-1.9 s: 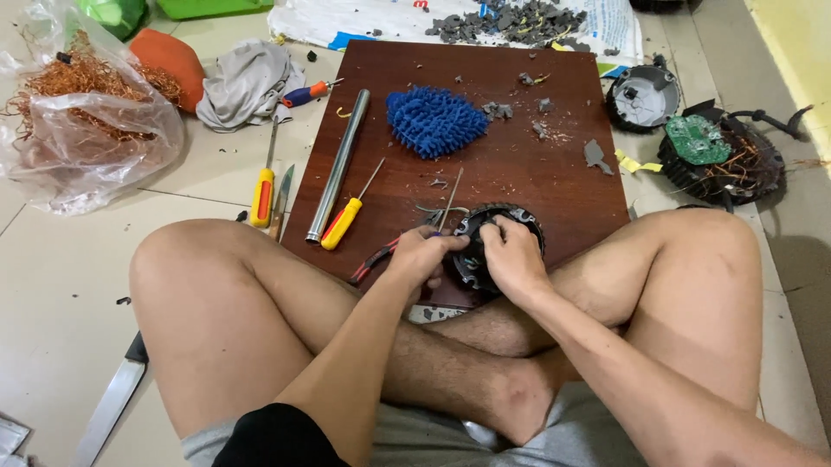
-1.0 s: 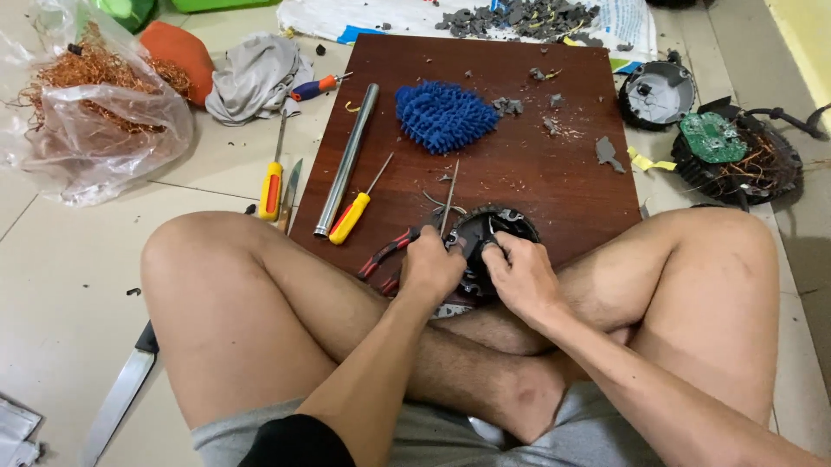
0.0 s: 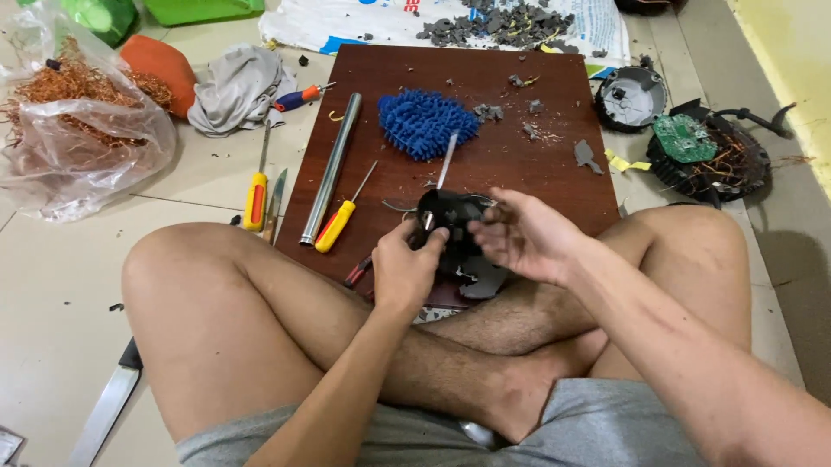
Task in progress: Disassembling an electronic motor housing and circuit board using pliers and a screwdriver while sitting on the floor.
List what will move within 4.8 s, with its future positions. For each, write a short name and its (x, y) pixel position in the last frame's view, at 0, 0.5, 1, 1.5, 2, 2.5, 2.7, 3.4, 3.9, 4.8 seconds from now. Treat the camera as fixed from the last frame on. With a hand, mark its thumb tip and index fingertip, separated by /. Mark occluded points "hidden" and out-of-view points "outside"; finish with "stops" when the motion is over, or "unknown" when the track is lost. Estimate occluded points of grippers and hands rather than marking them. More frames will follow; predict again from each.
round finned metal motor housing: (470, 266) (470, 266) (470, 266) (470, 266) (470, 266) (471, 239) (480, 229) (513, 235) (502, 252) (497, 243)
black plastic insulating sheet: (454, 227) (470, 246) (756, 107) (729, 138) stops
long screwdriver with dark purple handle: (430, 211) (448, 233) (422, 236) (422, 236) (421, 237) (422, 235) (427, 237) (468, 267) (466, 265) (461, 262)
small gray rubber potting piece: (482, 278) (482, 278) (482, 278) (482, 278) (517, 251) (515, 114) stops
large gray rubber potting disc: hidden hidden (470, 237) (470, 237) (470, 237) (470, 239) (479, 227) (513, 237) (501, 253) (495, 243)
left hand: (447, 232)/(437, 234) (461, 241)/(453, 256) (436, 231)/(436, 242) (433, 229)/(436, 240) (435, 230)/(435, 241) (435, 231)/(436, 241) (437, 237)/(440, 245) (457, 286)/(459, 284) (451, 256)/(449, 261) (455, 308)/(454, 289)
right hand: (492, 195)/(491, 215) (497, 219)/(496, 226) (588, 133)/(586, 155) (504, 232)/(518, 237) (518, 228)/(531, 233) (483, 247)/(506, 225) (501, 216)/(517, 208) (529, 209)/(523, 201) (497, 225)/(486, 209) (502, 222)/(500, 209)

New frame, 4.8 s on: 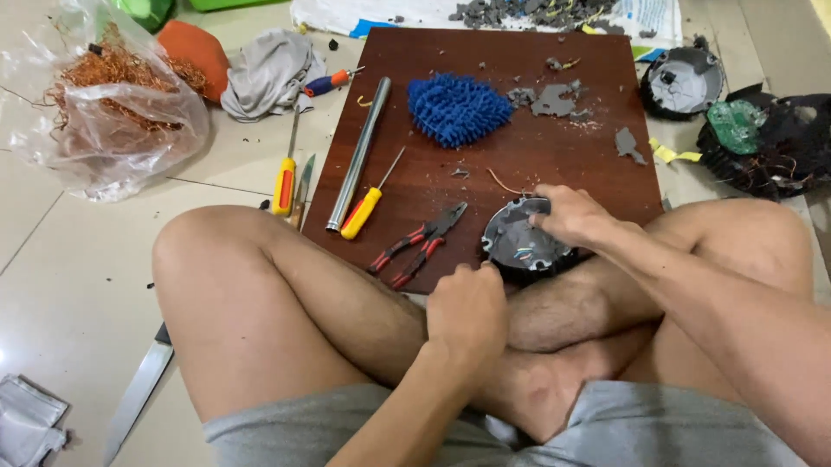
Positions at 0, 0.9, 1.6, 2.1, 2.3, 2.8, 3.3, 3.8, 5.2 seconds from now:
long screwdriver with dark purple handle: (491, 257) (449, 253) (451, 237) (447, 242) (444, 239) (423, 244) (435, 251) (440, 249) hidden
left hand: (483, 304)/(483, 285) (449, 253)/(455, 249) (449, 239)/(457, 245) (446, 252)/(455, 250) (444, 247)/(451, 246) (428, 238)/(435, 242) (441, 239)/(449, 243) (441, 242)/(452, 242) (451, 254)/(452, 252)
right hand: (534, 217)/(533, 203) (529, 222)/(527, 203) (533, 211)/(526, 203) (525, 212)/(513, 206) (523, 209)/(513, 201) (525, 211)/(517, 209) (502, 197)/(523, 180) (506, 233)/(505, 222) (544, 231)/(543, 202)

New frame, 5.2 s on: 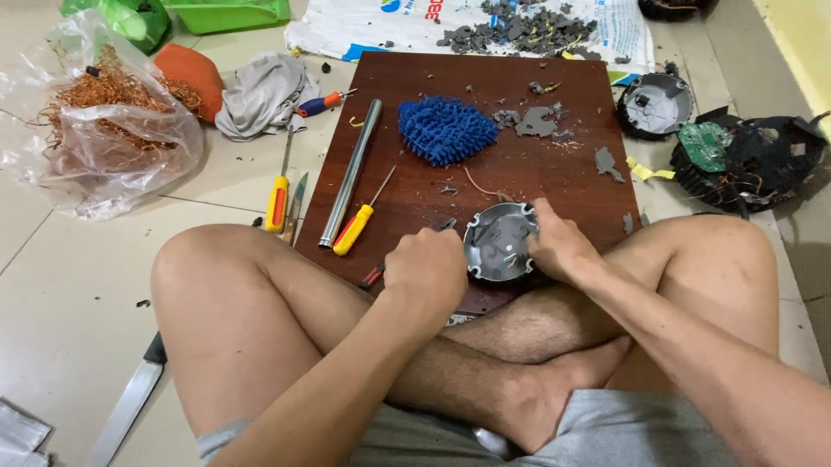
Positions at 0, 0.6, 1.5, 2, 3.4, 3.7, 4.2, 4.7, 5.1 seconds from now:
round finned metal motor housing: (503, 243) (508, 248) (513, 244) (514, 244) (513, 247) (513, 247) (513, 247) (527, 209) (579, 172)
long screwdriver with dark purple handle: hidden (421, 255) (423, 258) (424, 260) (428, 261) (431, 261) (432, 265) (425, 234) (416, 240)
large gray rubber potting disc: (501, 241) (507, 246) (494, 237) (496, 235) (555, 233) (591, 184) (584, 128) (544, 111) (544, 111)
left hand: (441, 264)/(442, 262) (416, 260)/(427, 256) (425, 259)/(433, 254) (425, 260)/(434, 252) (427, 263)/(434, 257) (430, 266)/(436, 260) (436, 272)/(444, 259) (433, 241)/(437, 229) (417, 246)/(420, 239)
right hand: (531, 241)/(530, 213) (534, 237)/(523, 215) (479, 252)/(503, 237) (483, 249)/(506, 250) (566, 211)/(574, 226) (624, 168)/(630, 187) (599, 108)/(601, 121) (539, 215)/(552, 211) (580, 188)/(577, 186)

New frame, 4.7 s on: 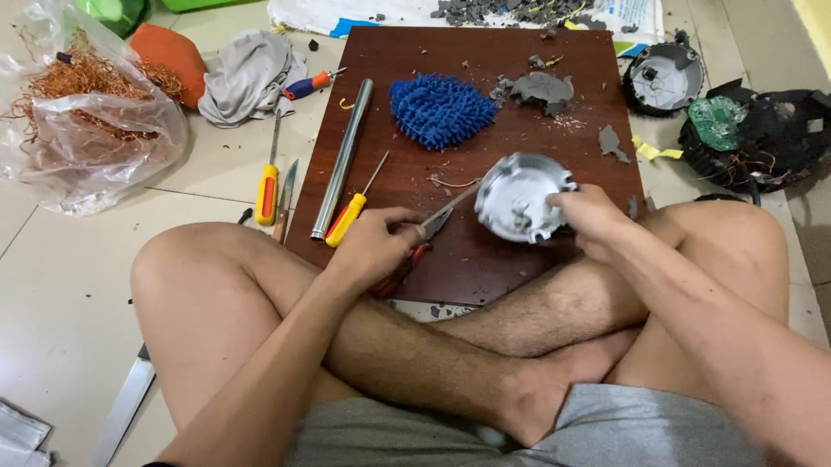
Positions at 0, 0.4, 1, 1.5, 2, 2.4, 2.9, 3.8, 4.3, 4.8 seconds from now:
round finned metal motor housing: (525, 198) (580, 160) (490, 227) (494, 234) (489, 234) stops
long screwdriver with dark purple handle: (418, 228) (410, 233) (408, 239) (411, 246) stops
thin orange wire: (457, 184) (465, 180) (479, 172) (478, 158) (479, 166) stops
left hand: (426, 236)/(431, 222) (410, 240)/(414, 232) (410, 250)/(409, 242) (478, 266)/(463, 232) (485, 278)/(472, 232) stops
right hand: (538, 204)/(551, 199) (581, 177)/(577, 174) (498, 260)/(520, 207) (508, 226)/(523, 216) (511, 235)/(521, 218) (510, 238)/(525, 218) (506, 229)/(522, 217) (503, 226)/(519, 214) (511, 229)/(524, 210) (518, 226)/(518, 208)

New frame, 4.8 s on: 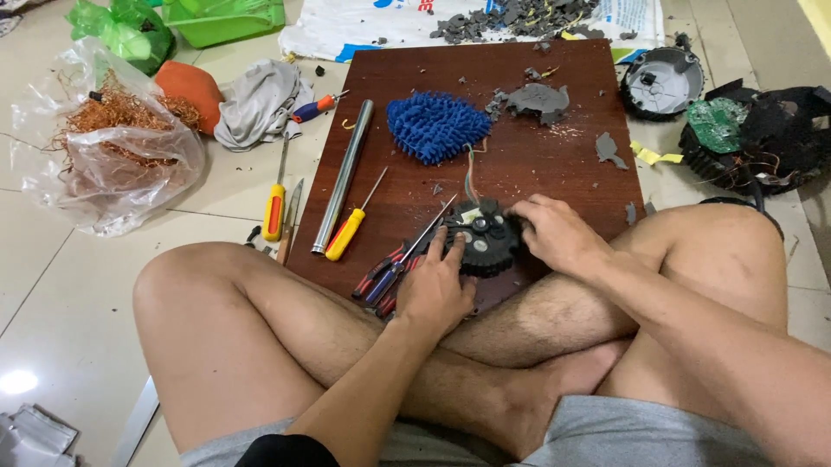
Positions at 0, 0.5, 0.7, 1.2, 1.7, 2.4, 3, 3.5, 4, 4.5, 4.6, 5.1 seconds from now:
thin orange wire: (470, 175) (470, 175) (470, 175) (470, 175) (470, 175) (470, 175) (470, 175) (470, 175) (490, 114) hidden hidden hidden
left hand: (474, 288)/(461, 241) (474, 287)/(460, 241) (473, 288)/(459, 241) (471, 286)/(456, 241) (471, 284)/(456, 240) (467, 284)/(452, 240) (468, 284)/(451, 239) (466, 282)/(450, 239) (468, 284)/(452, 240) (469, 275)/(452, 237) (469, 276)/(451, 237) (490, 285)/(446, 222)
right hand: (510, 233)/(511, 216) (516, 230)/(512, 213) (510, 235)/(510, 211) (518, 231)/(509, 205) (500, 243)/(503, 217) (498, 234)/(497, 206) (511, 232)/(495, 207) (492, 235)/(490, 210) (469, 150)/(488, 149) (717, 123)/(725, 136) (745, 115)/(750, 123) (488, 212)/(524, 212)

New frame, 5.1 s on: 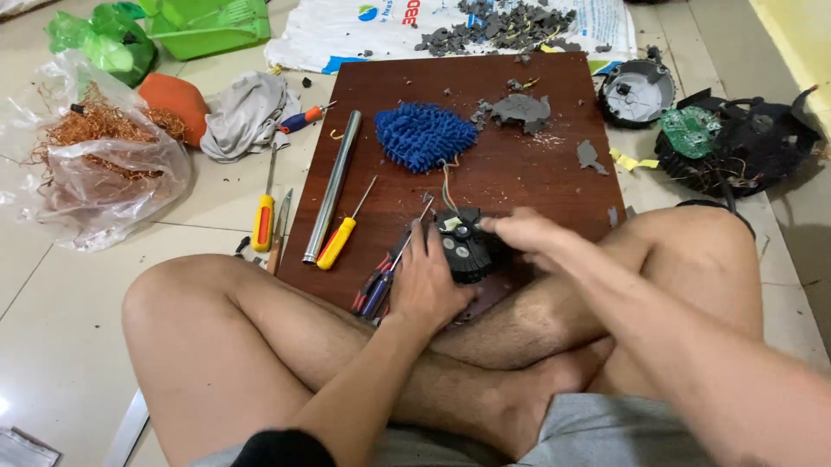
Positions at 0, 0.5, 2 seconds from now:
left hand: (479, 292)/(434, 231) (469, 246)/(460, 247) (470, 246)/(464, 242)
right hand: (475, 220)/(509, 220) (475, 240)/(482, 247) (487, 230)/(477, 234)

